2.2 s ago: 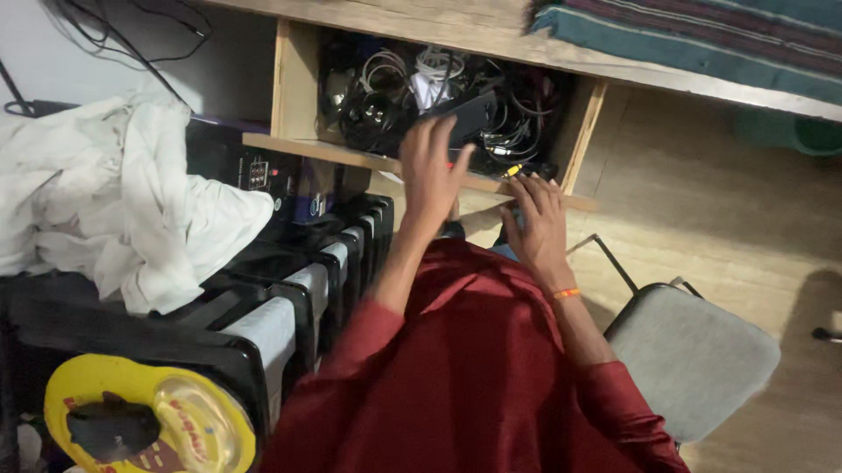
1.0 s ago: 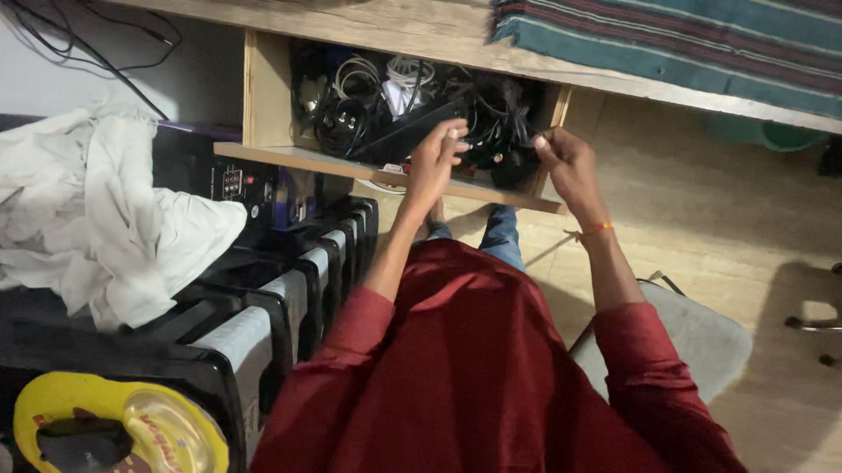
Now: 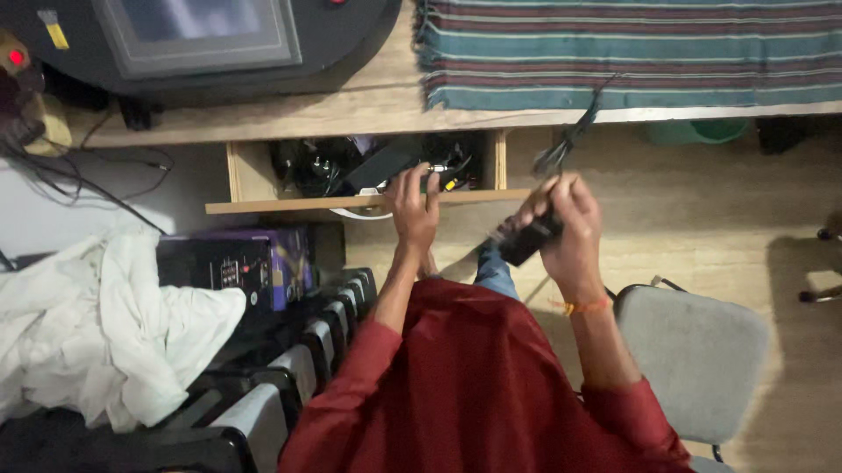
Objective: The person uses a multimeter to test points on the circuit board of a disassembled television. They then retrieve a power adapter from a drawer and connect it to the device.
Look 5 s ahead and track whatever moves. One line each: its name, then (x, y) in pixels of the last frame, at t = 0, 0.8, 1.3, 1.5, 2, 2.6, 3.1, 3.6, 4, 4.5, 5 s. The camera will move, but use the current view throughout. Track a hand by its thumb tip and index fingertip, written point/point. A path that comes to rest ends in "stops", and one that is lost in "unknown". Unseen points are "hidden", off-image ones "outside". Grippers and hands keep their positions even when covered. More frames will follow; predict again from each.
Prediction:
wooden drawer with tan front: (368, 177) (414, 134) (414, 134) (414, 134) (414, 134) (414, 134) (414, 134) (414, 134) (414, 134) (482, 110) (488, 110)
black power adapter with cord: (530, 236) (526, 218) (525, 216) (540, 219) (558, 240) (541, 236) (535, 224) (518, 236) (505, 237) (548, 237) (499, 131)
left hand: (441, 179)/(436, 167) (523, 200)/(545, 199) (517, 189)/(546, 204) (534, 216)/(548, 199) (544, 236)/(562, 240) (526, 228)/(540, 229) (519, 219)/(530, 215) (518, 215)/(527, 219) (508, 191)/(520, 183) (484, 101)/(474, 87) (471, 86)/(463, 72)
right hand: (555, 188)/(545, 195) (529, 241)/(546, 236) (535, 227)/(550, 206) (546, 228)/(556, 219) (607, 223)/(604, 202) (575, 220)/(566, 217) (537, 234)/(540, 229) (539, 236)/(542, 236) (478, 262)/(500, 221) (519, 246)/(552, 216) (481, 155)/(507, 126)

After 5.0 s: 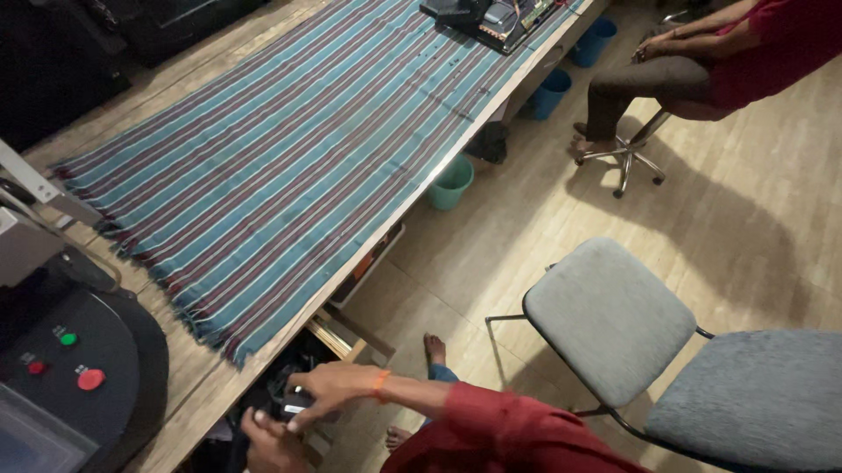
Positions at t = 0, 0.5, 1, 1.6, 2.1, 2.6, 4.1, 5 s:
wooden drawer with tan front: (279, 405) (287, 404) (276, 376) hidden hidden hidden (327, 382) (327, 382)
black power adapter with cord: (292, 405) (309, 387) hidden hidden hidden hidden hidden hidden
wooden drawer with gray front and pink lining: hidden hidden hidden hidden hidden (524, 135) (571, 122) (565, 121)
white tester box with red and black leads: hidden hidden hidden hidden hidden hidden (514, 142) (540, 127)
left hand: (260, 410)/(249, 411) (298, 406)/(264, 410) (321, 350)/(302, 340) (474, 184)/(470, 178) (520, 127)/(515, 130) (526, 124)/(515, 130) (609, 161)/(589, 167) (607, 161)/(588, 166)
right hand: (299, 429)/(297, 393) (341, 398)/(337, 393) (408, 339)/(407, 334) (516, 216)/(514, 214) (534, 176)/(529, 172) (531, 147)/(525, 139) (510, 156)/(502, 150) (558, 140)/(534, 127)

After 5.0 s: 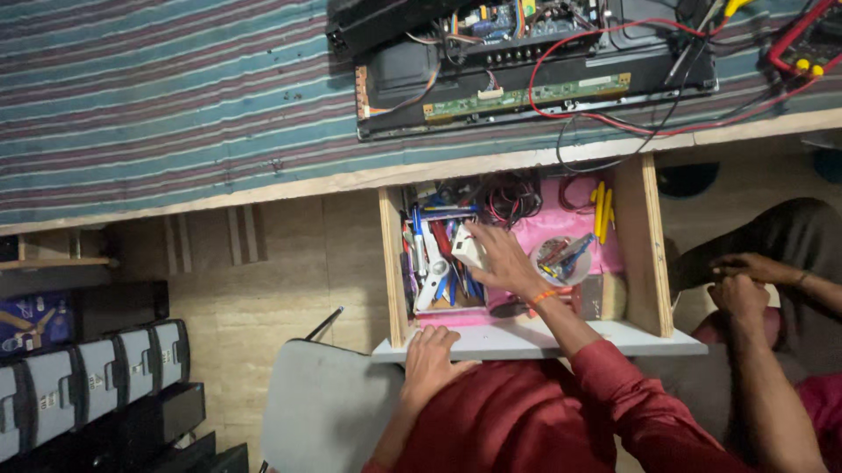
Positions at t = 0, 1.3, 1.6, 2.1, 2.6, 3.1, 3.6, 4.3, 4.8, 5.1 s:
wooden drawer with gray front and pink lining: (526, 263) (504, 212) (453, 179) (437, 168) (420, 156) stops
white tester box with red and black leads: (482, 230) (563, 270) (503, 223) (417, 227) (403, 233) (385, 219) (398, 214) (387, 212) (397, 196) (374, 198)
left hand: (475, 366)/(457, 339) (444, 230)/(474, 210) (400, 202)/(474, 199) (419, 213)/(440, 191) (403, 207)/(409, 209) (397, 195)/(406, 192) (405, 197)/(421, 186) (394, 181)/(404, 181) (384, 186)/(396, 195) (385, 185)/(394, 190)
right hand: (469, 273)/(468, 223) (590, 274)/(641, 247) (586, 202)/(596, 190) (460, 198)/(477, 167) (485, 186)/(466, 179) (399, 202)/(406, 186) (443, 190)/(446, 189) (405, 213)/(430, 216) (452, 198)/(451, 186) (398, 211)/(399, 185)

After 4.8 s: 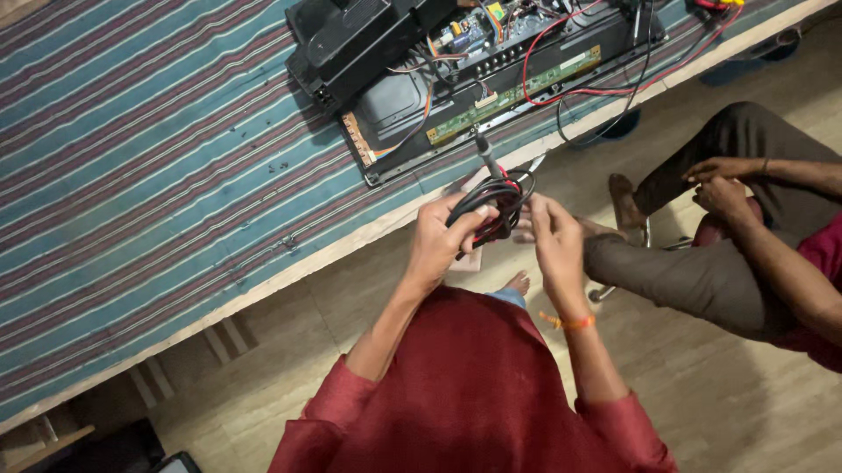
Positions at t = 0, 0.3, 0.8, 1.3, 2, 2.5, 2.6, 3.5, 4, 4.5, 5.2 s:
white tester box with red and black leads: (484, 218) (483, 227) (494, 242) (508, 260) (492, 230) (481, 236) (478, 233) (487, 252) (386, 268) (166, 176) (91, 244)
left hand: (479, 214)/(489, 217) (486, 211)/(492, 213) (483, 223)/(489, 206) (498, 243)/(502, 246) (495, 216)/(493, 228) (468, 206)/(473, 209) (468, 210)/(473, 212) (472, 233)/(482, 236) (362, 234)/(373, 224) (76, 160)/(93, 139) (207, 249)/(207, 253)
right hand: (538, 199)/(523, 190) (515, 229)/(520, 204) (551, 231)/(552, 239) (652, 199)/(616, 230) (498, 247)/(517, 231) (515, 255)/(523, 251) (505, 259)/(508, 256) (651, 354)/(606, 346) (506, 215)/(491, 208) (509, 229)/(498, 229) (497, 229)/(491, 231)

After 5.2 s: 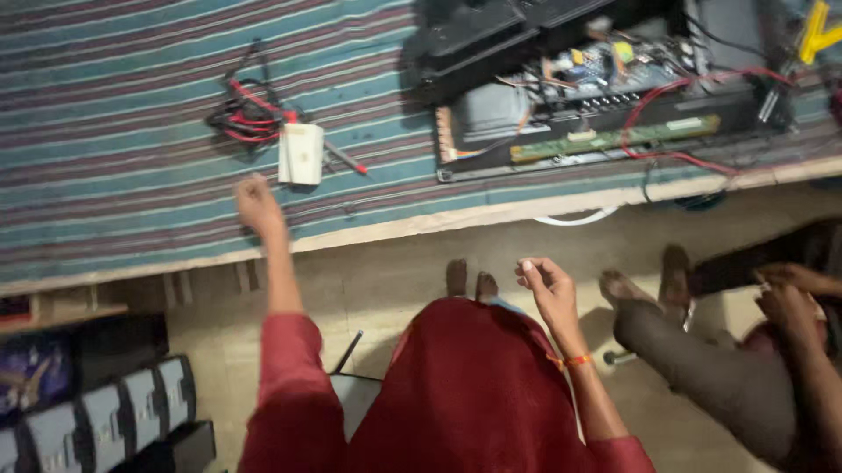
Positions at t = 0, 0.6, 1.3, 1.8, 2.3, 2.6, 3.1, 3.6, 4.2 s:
wooden drawer with tan front: (46, 313) (46, 313) outside outside outside outside outside hidden hidden
black power adapter with cord: hidden hidden hidden hidden outside outside (64, 377) (245, 351) (475, 282)
left hand: (257, 172)/(255, 176) (321, 388)/(331, 391) outside (25, 344)/(22, 334) (31, 346)/(30, 332) outside (68, 336)/(97, 330) (260, 277)/(261, 287) (505, 210)/(494, 224)
right hand: (527, 265)/(520, 263) (367, 255)/(370, 248) outside outside outside outside (34, 391)/(94, 339) (252, 339)/(278, 316) (503, 266)/(489, 249)

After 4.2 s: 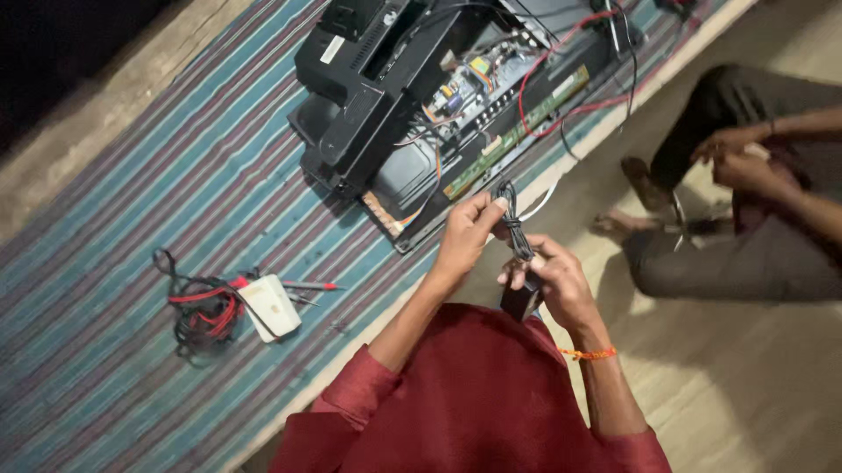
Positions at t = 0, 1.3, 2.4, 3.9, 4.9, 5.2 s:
black power adapter with cord: (522, 282) (594, 151) (619, 98) (724, 33) outside outside
left hand: (501, 200)/(500, 219) (560, 119)/(562, 127) (488, 78)/(484, 95) (625, 82)/(621, 86) (495, 94)/(495, 96) (506, 109)/(504, 110)
right hand: (537, 251)/(513, 244) (597, 110)/(585, 106) (599, 86)/(593, 69) outside outside outside

